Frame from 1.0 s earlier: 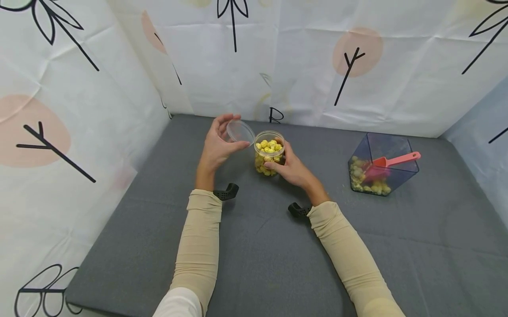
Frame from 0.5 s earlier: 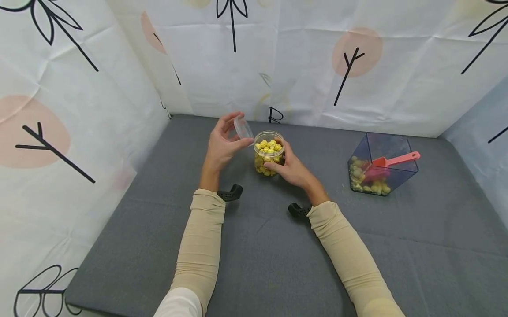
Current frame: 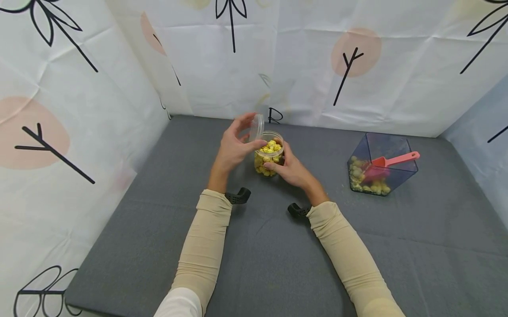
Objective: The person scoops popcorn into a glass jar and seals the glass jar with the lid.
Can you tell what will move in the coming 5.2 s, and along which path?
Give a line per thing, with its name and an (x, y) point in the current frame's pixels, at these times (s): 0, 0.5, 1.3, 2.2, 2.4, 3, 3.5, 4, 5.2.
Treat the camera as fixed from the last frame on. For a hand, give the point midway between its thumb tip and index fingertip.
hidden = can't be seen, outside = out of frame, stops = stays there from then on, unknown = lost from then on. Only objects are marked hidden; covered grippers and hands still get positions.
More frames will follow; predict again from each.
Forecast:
clear round plastic lid: (256, 129) (268, 138) (269, 142) stops
left hand: (259, 127) (272, 135) (275, 139) (277, 140) (277, 140) (256, 134) (264, 145) (272, 149) (272, 150)
right hand: (269, 150) (270, 149) (269, 151) (269, 151) (269, 152) (284, 143) (269, 130) (261, 141) (259, 145)

